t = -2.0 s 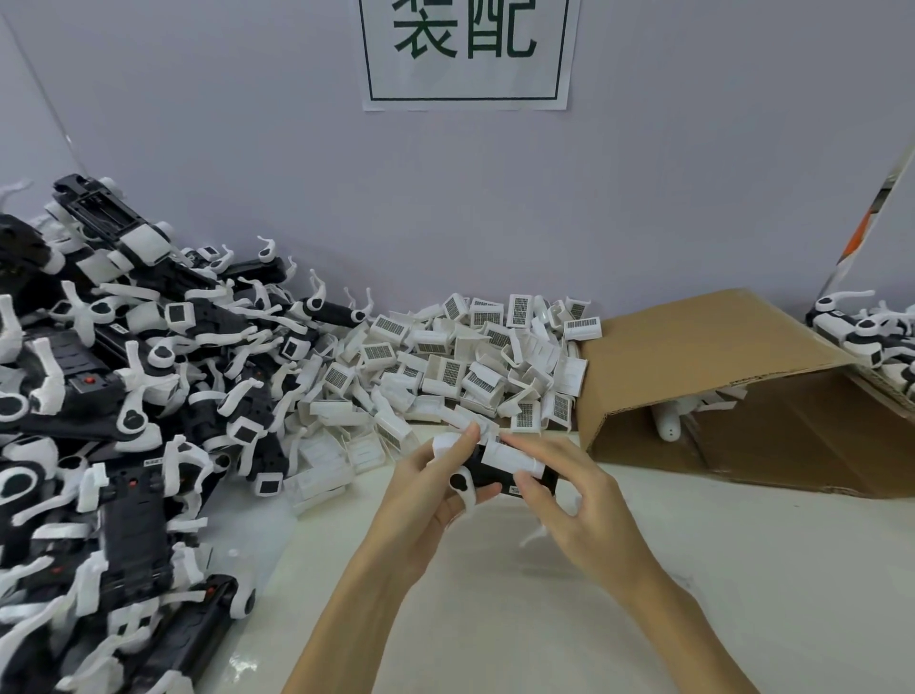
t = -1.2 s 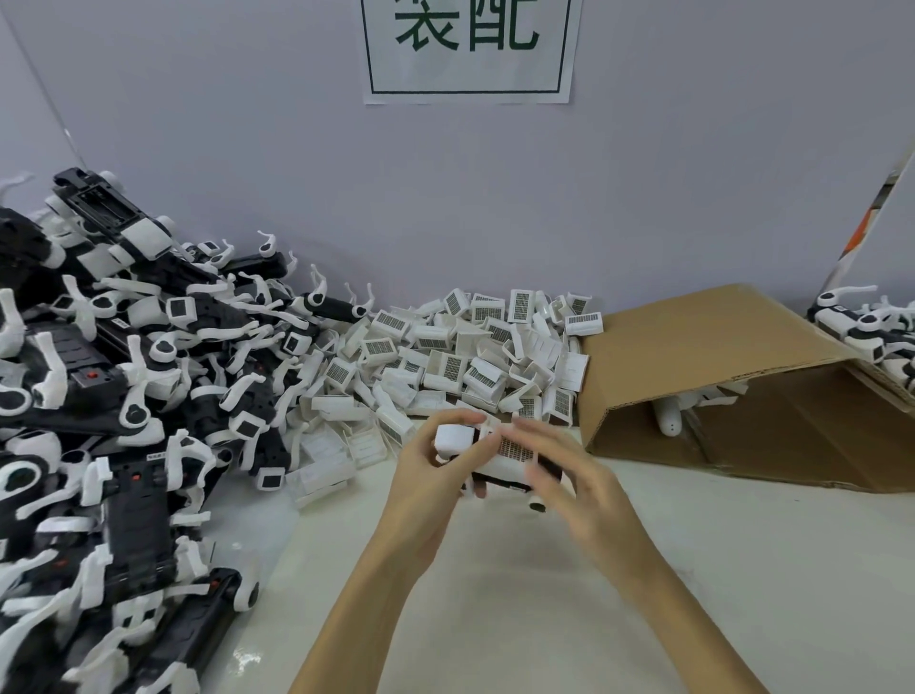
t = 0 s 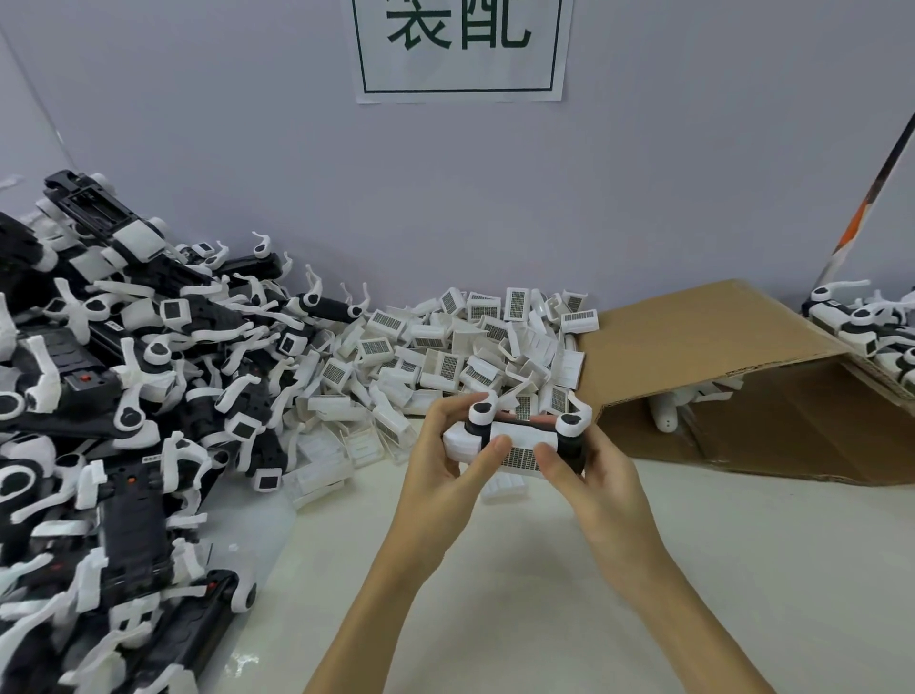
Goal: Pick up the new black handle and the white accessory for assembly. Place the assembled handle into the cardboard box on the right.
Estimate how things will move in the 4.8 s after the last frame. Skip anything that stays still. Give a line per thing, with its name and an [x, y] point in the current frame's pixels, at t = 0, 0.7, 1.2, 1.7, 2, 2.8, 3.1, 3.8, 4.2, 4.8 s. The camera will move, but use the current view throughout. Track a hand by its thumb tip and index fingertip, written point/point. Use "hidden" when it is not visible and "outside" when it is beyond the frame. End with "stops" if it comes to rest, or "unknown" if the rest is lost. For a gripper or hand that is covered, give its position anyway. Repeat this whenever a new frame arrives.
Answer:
black toy body with white legs and cover: [515, 444] [512, 437] [505, 448] [506, 466] [517, 461] [536, 452] [541, 448] [740, 370] [855, 325] [855, 325]
left hand: [502, 429]/[488, 395] [501, 427]/[498, 402] [455, 408]/[475, 437] [506, 482]/[496, 427] [523, 479]/[514, 428] [521, 462]/[525, 437] [528, 462]/[536, 433] [468, 443]/[490, 463] stops
right hand: [532, 445]/[534, 421] [531, 448]/[534, 420] [519, 470]/[521, 422] [506, 495]/[503, 449] [521, 479]/[524, 448] [538, 443]/[529, 438] [535, 443]/[535, 434] [799, 272]/[835, 224] [662, 456]/[649, 467] [625, 415]/[634, 403]

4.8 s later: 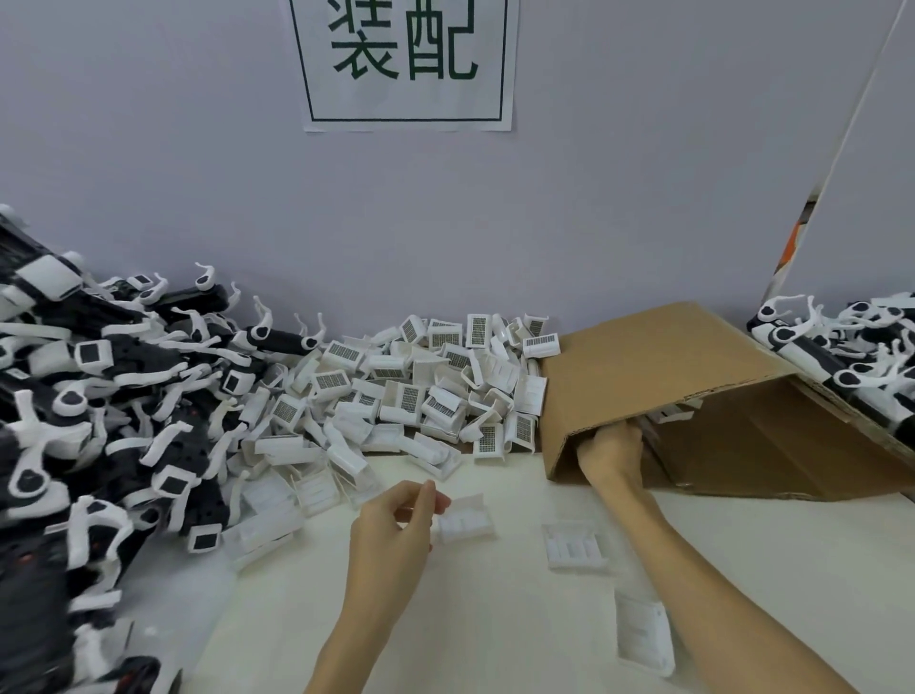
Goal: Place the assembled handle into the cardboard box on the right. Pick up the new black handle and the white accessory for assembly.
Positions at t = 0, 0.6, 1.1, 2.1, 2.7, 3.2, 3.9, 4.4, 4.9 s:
black toy body with white legs: [131, 469] [131, 469] [131, 469] [140, 477] [342, 403] [476, 462] [478, 475] [471, 479] [461, 469]
left hand: [424, 483]/[448, 509] [423, 486]/[445, 510] [381, 516]/[361, 470] [224, 501]/[179, 454] [326, 434]/[315, 404] [429, 459]/[436, 447] [457, 476]/[449, 456] [417, 513]/[450, 449] [433, 466]/[440, 463]
right hand: [591, 441]/[599, 427] [585, 453]/[582, 451] [526, 474]/[539, 488] [482, 506]/[458, 501] [499, 463]/[498, 441] [522, 445]/[500, 440] [521, 451]/[499, 448] [522, 445]/[498, 449] [491, 468]/[483, 444]

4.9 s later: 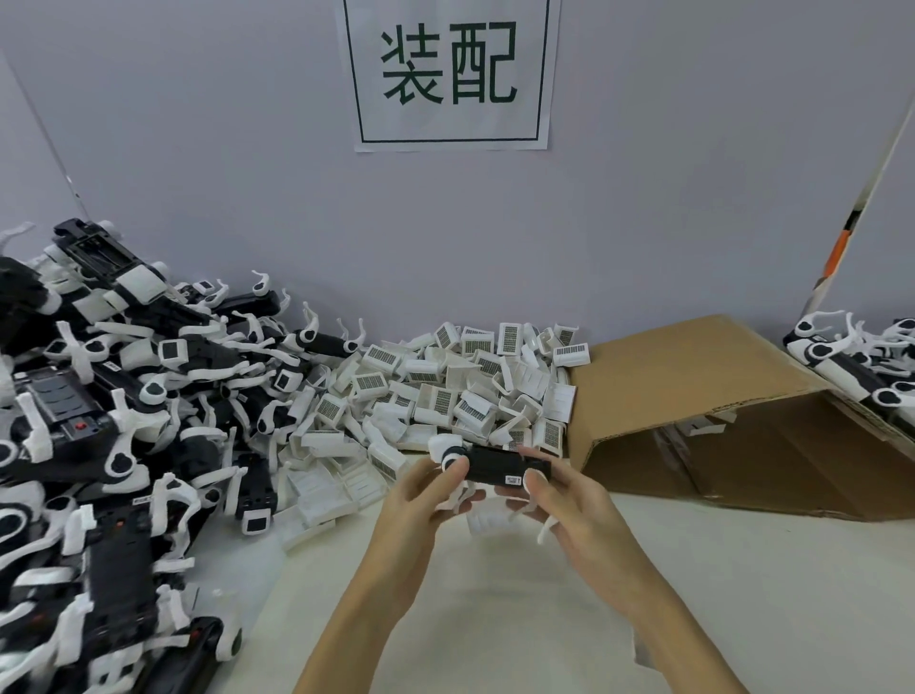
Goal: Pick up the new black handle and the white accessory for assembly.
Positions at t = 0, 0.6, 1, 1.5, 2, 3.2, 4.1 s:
black toy body with white legs: [493, 467] [487, 475] [489, 482] [487, 512] [500, 495] [441, 467] [442, 483]
white grille cover: [493, 519] [493, 519] hidden hidden hidden hidden [504, 474]
left hand: [468, 463]/[473, 461] [464, 486]/[462, 438] [464, 514]/[460, 439] [465, 471]/[467, 504] [442, 451]/[469, 470] [421, 440]/[436, 440] [423, 452]/[436, 459]
right hand: [522, 467]/[514, 446] [503, 517]/[504, 455] [506, 521]/[509, 450] [505, 476]/[488, 509] [520, 473]/[491, 488] [470, 506]/[492, 443] [503, 486]/[515, 461]

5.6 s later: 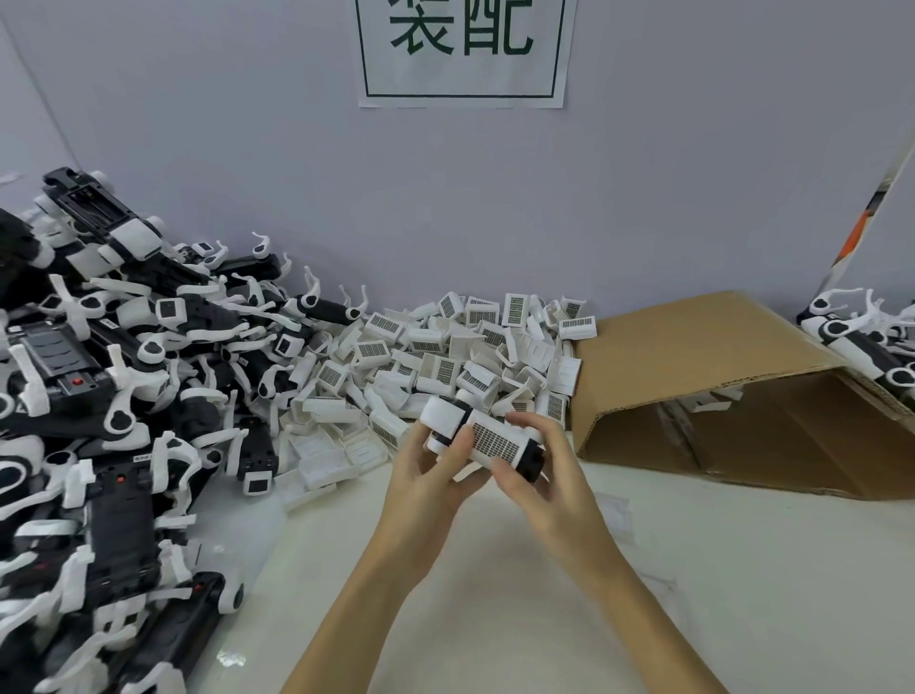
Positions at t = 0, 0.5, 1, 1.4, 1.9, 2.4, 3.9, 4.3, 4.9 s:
white grille cover: [495, 442] [495, 451] [493, 457] [483, 471] [488, 461] [498, 464] stops
left hand: [472, 431]/[474, 418] [472, 440]/[475, 410] [475, 435]/[479, 418] [467, 460]/[472, 417] [469, 448]/[471, 419] [489, 440]/[485, 426] [476, 433]/[478, 433] [496, 445]/[483, 431] [482, 440]/[484, 423]
right hand: [492, 458]/[505, 418] [486, 465]/[494, 423] [490, 464]/[492, 436] [483, 475]/[490, 420] [489, 466]/[491, 431] [502, 460]/[494, 436] [486, 481]/[494, 432] [483, 479]/[496, 431] [506, 451]/[499, 435]

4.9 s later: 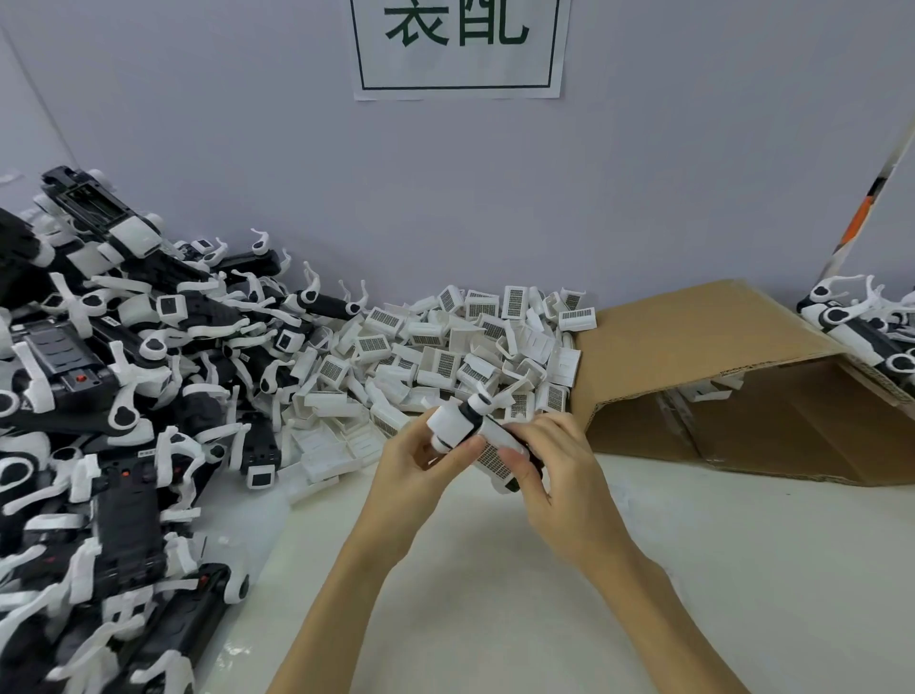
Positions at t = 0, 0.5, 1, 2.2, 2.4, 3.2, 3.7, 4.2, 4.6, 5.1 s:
black toy body with white legs: [485, 442] [485, 446] [532, 442] [505, 442] [491, 445] [516, 423] [514, 430] [518, 435] [496, 441] [561, 352]
white grille cover: [496, 452] [497, 461] [533, 431] [514, 432] hidden hidden hidden hidden hidden hidden
left hand: [481, 430]/[484, 414] [488, 430]/[488, 413] [501, 458]/[475, 381] [498, 452]/[474, 384] [497, 440]/[487, 416] [472, 415]/[496, 404] [499, 459]/[500, 427] [500, 493]/[501, 403] [513, 440]/[492, 409] [418, 396]/[444, 383]
right hand: [506, 441]/[498, 426] [503, 449]/[490, 433] [546, 429]/[516, 447] [503, 464]/[503, 425] [496, 460]/[493, 429] [512, 435]/[501, 417] [504, 443]/[495, 416] [517, 463]/[524, 420] [494, 468]/[508, 437] [550, 381]/[552, 338]

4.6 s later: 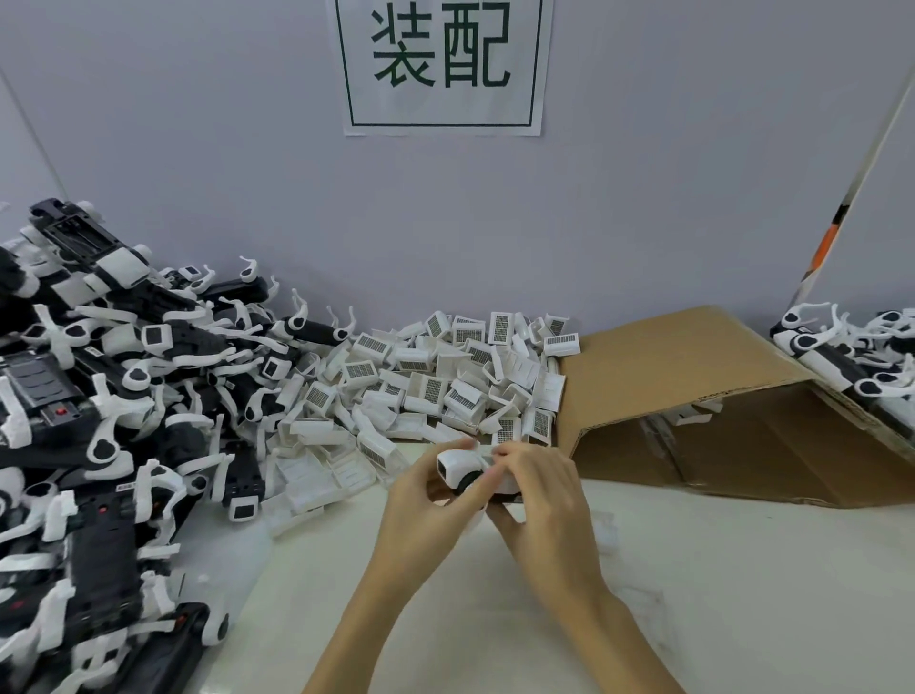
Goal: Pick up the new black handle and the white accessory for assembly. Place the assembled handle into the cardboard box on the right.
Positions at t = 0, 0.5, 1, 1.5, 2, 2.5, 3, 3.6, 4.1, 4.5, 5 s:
black toy body with white legs: [479, 475] [541, 387] [788, 315] stops
black toy body with white legs: [243, 479] [243, 479] [243, 479] [240, 483] [358, 491] [496, 501] [491, 479] [501, 484] [510, 492] [475, 457] [481, 462]
left hand: [498, 469]/[478, 437] [404, 426]/[431, 411] [405, 444]/[432, 465] [306, 470]/[282, 435] [281, 463]/[284, 440] [455, 454]/[471, 448] [464, 453]/[441, 428] [463, 451]/[463, 440] [497, 521]/[486, 442] [455, 457]/[451, 447] [455, 447]/[460, 449]
right hand: [481, 496]/[494, 464] [535, 409]/[536, 367] [706, 317]/[708, 281] [506, 503]/[478, 497] [506, 500]/[478, 499] [535, 438]/[511, 443] [521, 444]/[504, 441] [518, 449]/[517, 455] [567, 429]/[511, 489] [515, 453]/[504, 443] [516, 448]/[496, 471]

